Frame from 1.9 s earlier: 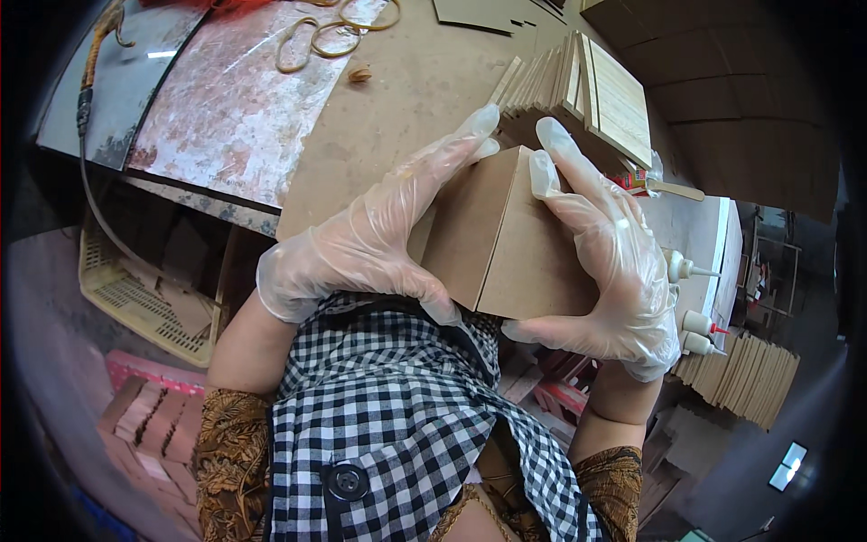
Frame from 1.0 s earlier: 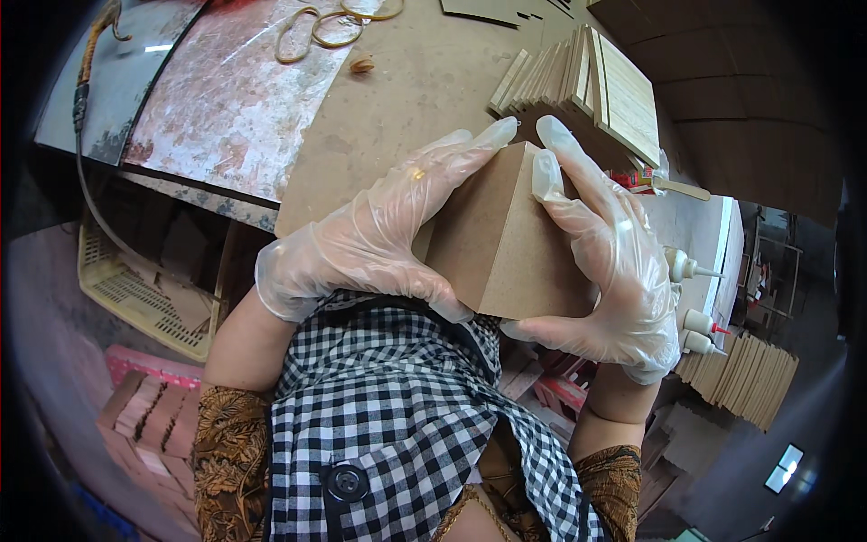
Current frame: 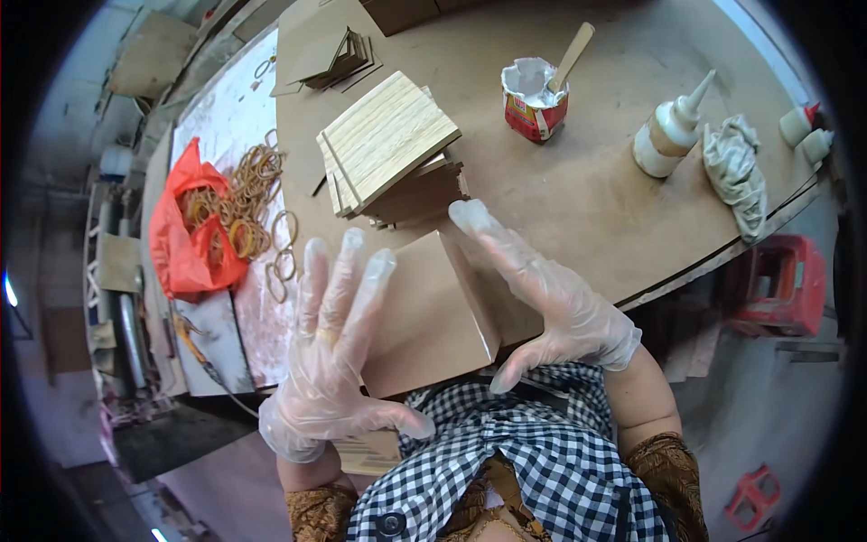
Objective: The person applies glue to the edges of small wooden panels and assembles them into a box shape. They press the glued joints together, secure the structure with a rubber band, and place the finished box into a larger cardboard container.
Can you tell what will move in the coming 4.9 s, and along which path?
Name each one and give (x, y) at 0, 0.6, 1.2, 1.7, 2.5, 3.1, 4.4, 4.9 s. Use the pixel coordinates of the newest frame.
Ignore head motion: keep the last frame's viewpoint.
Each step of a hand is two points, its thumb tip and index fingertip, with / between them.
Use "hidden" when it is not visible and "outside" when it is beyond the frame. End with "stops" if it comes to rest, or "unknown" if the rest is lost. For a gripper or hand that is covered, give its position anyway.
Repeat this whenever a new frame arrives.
open wooden box: (431, 312) (432, 317) (431, 325) (427, 312) (430, 313) (413, 315) (379, 320) (379, 320)
left hand: (435, 427)/(378, 263) (443, 404)/(378, 260) (433, 385)/(403, 263) (448, 413)/(355, 229) (372, 340)/(340, 261) (313, 336)/(333, 261) (399, 394)/(334, 295) (401, 388)/(332, 292)
right hand: (505, 393)/(477, 222) (481, 373)/(464, 219) (484, 371)/(454, 238) (494, 369)/(463, 221) (463, 257)/(441, 198) (465, 279)/(448, 205) (401, 286)/(384, 227) (398, 300)/(401, 224)

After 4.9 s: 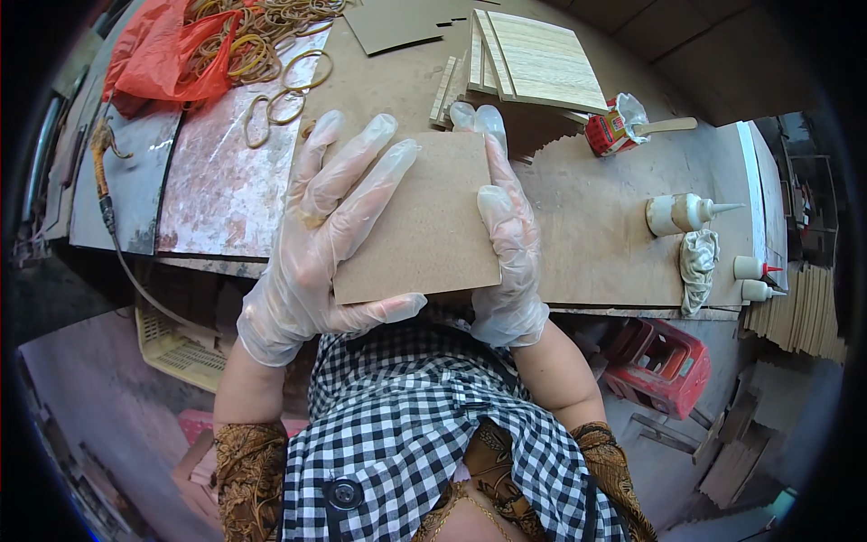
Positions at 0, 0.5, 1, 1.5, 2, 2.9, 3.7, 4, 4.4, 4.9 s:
yellow rubber band: hidden hidden hidden hidden hidden hidden (388, 76) (396, 138) (404, 136) (408, 155)
left hand: (423, 307)/(399, 155) (425, 303)/(403, 153) (419, 325)/(399, 147) (188, 180)/(183, 161) (248, 96)/(251, 80) (209, 37)/(211, 36) (270, 38)/outside (295, 133)/(301, 82) (316, 141)/(323, 87) (332, 174)/(340, 140)
right hand: (501, 204)/(482, 136) (489, 197)/(476, 140) (534, 313)/(512, 151) (591, 236)/(554, 256) (585, 240)/(544, 261) (595, 236)/(575, 214) (503, 95)/(528, 97) (519, 150)/(524, 140) (515, 137)/(511, 135) (489, 156)/(486, 157)

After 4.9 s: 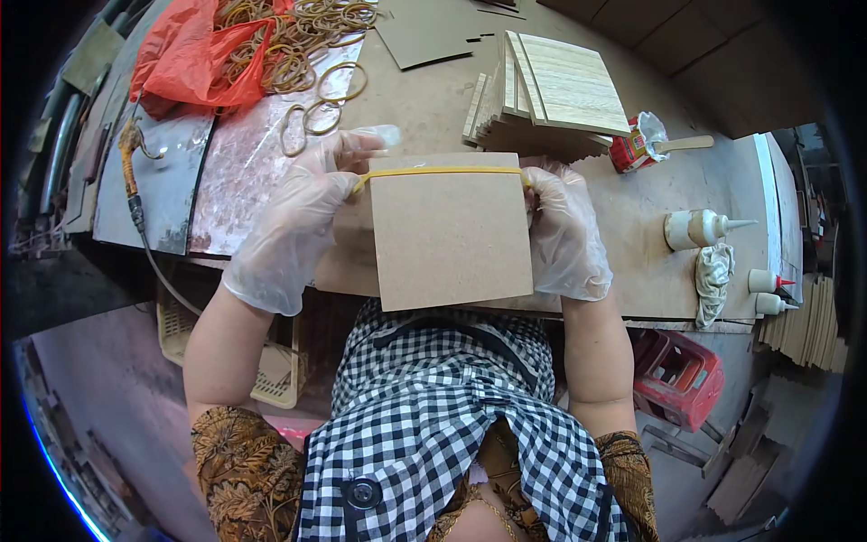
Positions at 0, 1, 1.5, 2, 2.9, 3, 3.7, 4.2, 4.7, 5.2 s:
open wooden box: (451, 230) (453, 254) (459, 289) (480, 271) (489, 267) (481, 250) (479, 261) (487, 268) (491, 259) (485, 259)
yellow rubber band: (442, 171) (446, 200) (456, 249) (479, 238) (489, 184) (480, 175) (480, 186) (454, 206) (427, 226) hidden
left hand: (370, 186)/(376, 153) (370, 195)/(387, 184) (379, 216)/(376, 178) (418, 246)/(360, 142) (406, 169)/(381, 135) (404, 163)/(391, 125) (414, 192)/(417, 143) (421, 184)/(437, 175) (288, 160)/(347, 143) (406, 231)/(429, 150)
right hand: (518, 173)/(515, 175) (503, 175)/(474, 193) (519, 198)/(496, 168) (563, 230)/(560, 176) (566, 205)/(580, 188) (557, 197)/(570, 179) (557, 204)/(546, 191) (573, 186)/(536, 168) (554, 196)/(520, 189) (587, 272)/(555, 151)

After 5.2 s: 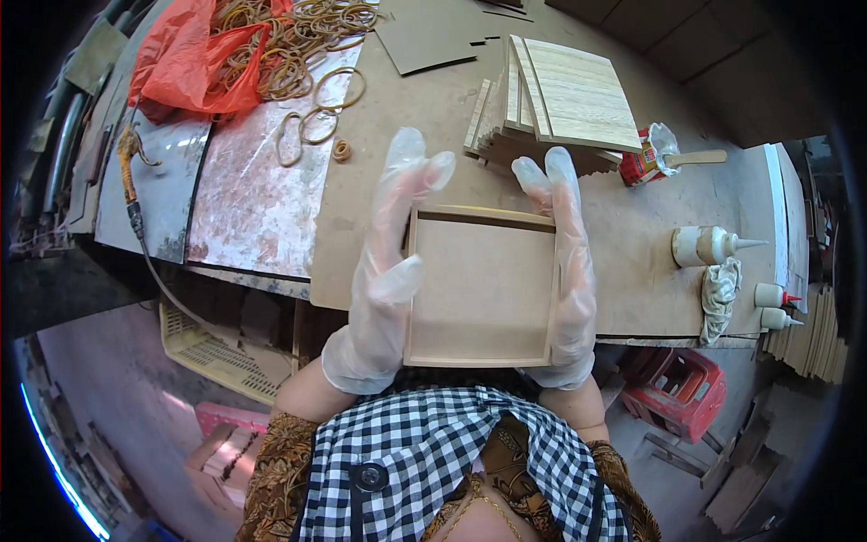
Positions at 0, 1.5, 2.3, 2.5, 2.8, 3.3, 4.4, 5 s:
open wooden box: (481, 286) (495, 297) (486, 281) (486, 280) (488, 283) (486, 283) (470, 279) (448, 234)
left hand: (395, 260)/(426, 165) (434, 369)/(426, 180) (451, 358)/(430, 187) (448, 363)/(428, 180) (454, 365)/(424, 182) (459, 361)/(463, 206) (372, 180)/(411, 241) (372, 346)/(323, 147)
right hand: (586, 310)/(561, 167) (623, 398)/(607, 185) (500, 368)/(563, 193) (494, 380)/(580, 192) (553, 410)/(555, 193) (536, 398)/(540, 210) (579, 288)/(557, 226) (518, 337)/(564, 179)

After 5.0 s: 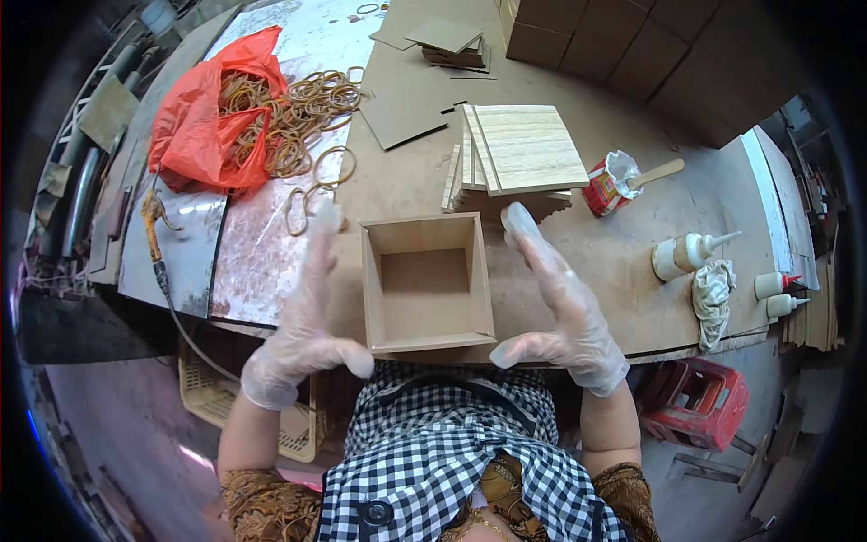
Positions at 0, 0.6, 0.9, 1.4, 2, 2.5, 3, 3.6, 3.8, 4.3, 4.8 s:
left hand: (370, 378)/(324, 220) (423, 376)/(354, 225) (425, 378)/(358, 225) (416, 383)/(366, 237) (374, 404)/(351, 232) (377, 367)/(340, 225) (381, 380)/(341, 225) (389, 403)/(351, 232) (423, 372)/(419, 315) (425, 366)/(419, 321) (448, 368)/(439, 315)
right hand: (498, 365)/(520, 224) (487, 376)/(486, 221) (487, 369)/(495, 220) (485, 368)/(494, 216) (519, 386)/(495, 207) (493, 387)/(483, 207) (484, 374)/(485, 209) (502, 365)/(485, 206) (483, 344)/(483, 209) (494, 318)/(482, 215) (513, 289)/(493, 221)

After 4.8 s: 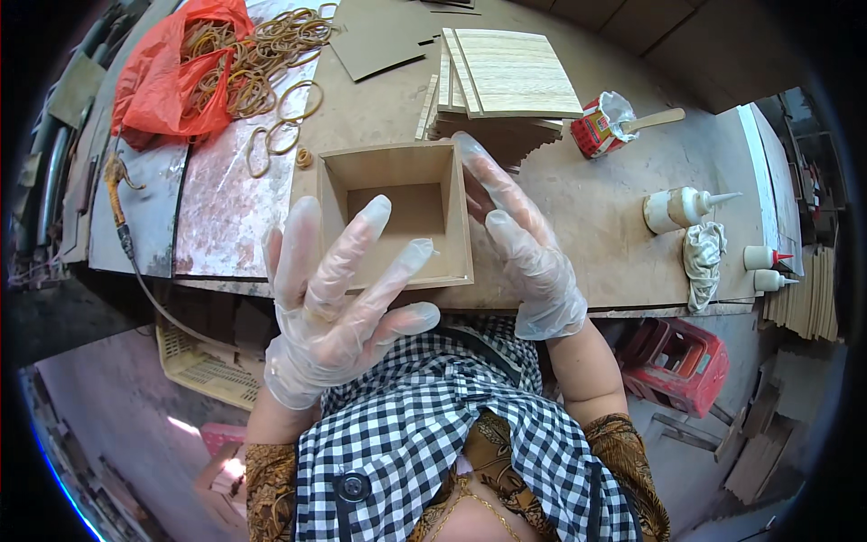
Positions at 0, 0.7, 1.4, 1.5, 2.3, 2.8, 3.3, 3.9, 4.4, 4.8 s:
left hand: (423, 315)/(411, 253) (351, 352)/(308, 168) (361, 325)/(316, 161) (364, 326)/(316, 157) (351, 324)/(336, 163) (357, 318)/(325, 158) (354, 328)/(309, 154) (363, 313)/(326, 159) (255, 168)/(236, 142) (288, 130)/(285, 121)
right hand: (497, 225)/(473, 151) (482, 335)/(469, 140) (463, 324)/(450, 146) (464, 319)/(453, 148) (463, 311)/(450, 144) (470, 311)/(469, 143) (471, 328)/(456, 142) (471, 326)/(462, 138) (566, 308)/(518, 151) (568, 263)/(536, 179)

